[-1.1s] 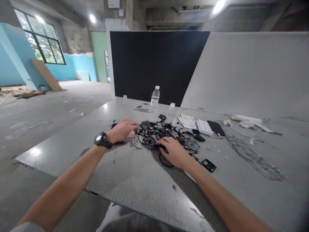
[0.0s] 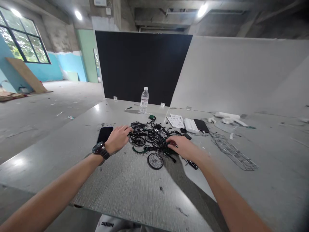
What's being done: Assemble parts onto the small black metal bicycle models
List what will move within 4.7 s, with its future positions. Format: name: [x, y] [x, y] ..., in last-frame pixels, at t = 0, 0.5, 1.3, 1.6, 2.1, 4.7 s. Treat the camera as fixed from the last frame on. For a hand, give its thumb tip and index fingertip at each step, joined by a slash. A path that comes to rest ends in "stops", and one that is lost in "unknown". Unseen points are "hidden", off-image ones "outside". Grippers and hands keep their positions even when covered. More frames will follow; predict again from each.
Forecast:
small black metal bicycle model: [144, 139] [144, 139] [144, 139] [144, 139] hidden [135, 139]
left hand: [126, 135]/[132, 133] [131, 135]/[132, 135] [134, 135]/[133, 136] [135, 136]/[134, 137] unknown
right hand: [168, 145]/[166, 144] [168, 140]/[165, 140] [168, 150]/[168, 150] [165, 149]/[164, 149] [164, 146]/[161, 145] [135, 130]/[136, 130]

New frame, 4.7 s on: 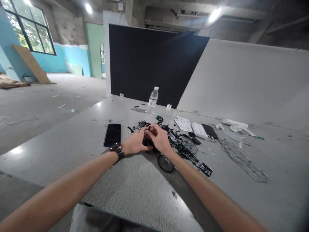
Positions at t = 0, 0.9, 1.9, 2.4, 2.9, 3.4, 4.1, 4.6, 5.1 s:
right hand: [147, 131]/[148, 130] [149, 131]/[145, 126] [149, 132]/[145, 125] [148, 131]/[145, 126] [147, 132]/[143, 126] [147, 132]/[144, 124] [156, 125]/[155, 118] [155, 140]/[155, 137] [155, 139]/[155, 141]

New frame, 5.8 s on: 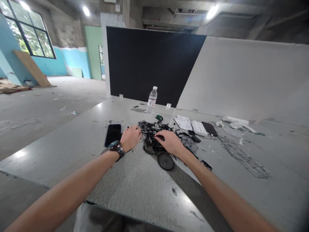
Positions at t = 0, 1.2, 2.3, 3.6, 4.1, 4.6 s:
left hand: [141, 133]/[140, 135] [154, 142]/[151, 125] [145, 139]/[150, 138] [147, 139]/[151, 138] unknown
right hand: [155, 137]/[154, 137] [158, 131]/[159, 136] [153, 137]/[150, 137] [156, 134]/[156, 137] [145, 143]/[140, 137] [152, 131]/[148, 133]

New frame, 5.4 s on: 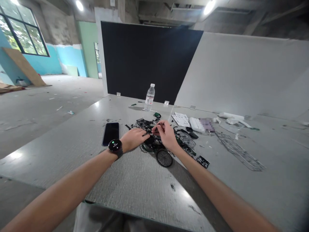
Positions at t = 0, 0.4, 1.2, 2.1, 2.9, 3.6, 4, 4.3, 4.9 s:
right hand: [157, 124]/[158, 126] [157, 125]/[158, 126] [157, 124]/[159, 126] [154, 127]/[158, 125] [156, 126]/[154, 125] [156, 125]/[156, 124] [156, 125]/[155, 123] [156, 127]/[154, 122] [154, 130]/[154, 121]

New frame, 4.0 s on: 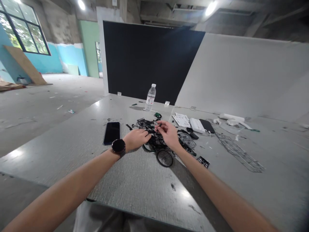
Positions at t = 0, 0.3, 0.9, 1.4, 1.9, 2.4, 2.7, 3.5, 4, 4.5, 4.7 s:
right hand: [157, 126]/[156, 123] [157, 127]/[156, 123] [155, 130]/[155, 121] [156, 134]/[153, 134] [156, 135]/[155, 135] [150, 137]/[151, 135] [151, 136]/[153, 136] [153, 138]/[149, 136] [154, 138]/[150, 136] stops

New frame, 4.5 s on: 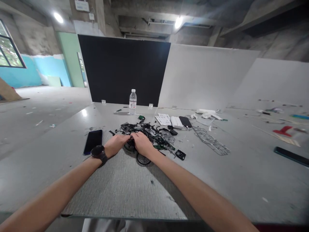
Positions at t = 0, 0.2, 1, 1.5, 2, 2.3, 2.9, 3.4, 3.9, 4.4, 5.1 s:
right hand: [136, 139]/[131, 139] [136, 140]/[131, 139] [131, 137]/[131, 135] [152, 134]/[152, 134] [144, 147]/[145, 147] [146, 143]/[147, 144] [154, 136]/[155, 135] [158, 134]/[158, 134] [159, 133]/[159, 132] [164, 144]/[163, 140] [158, 140]/[157, 138]

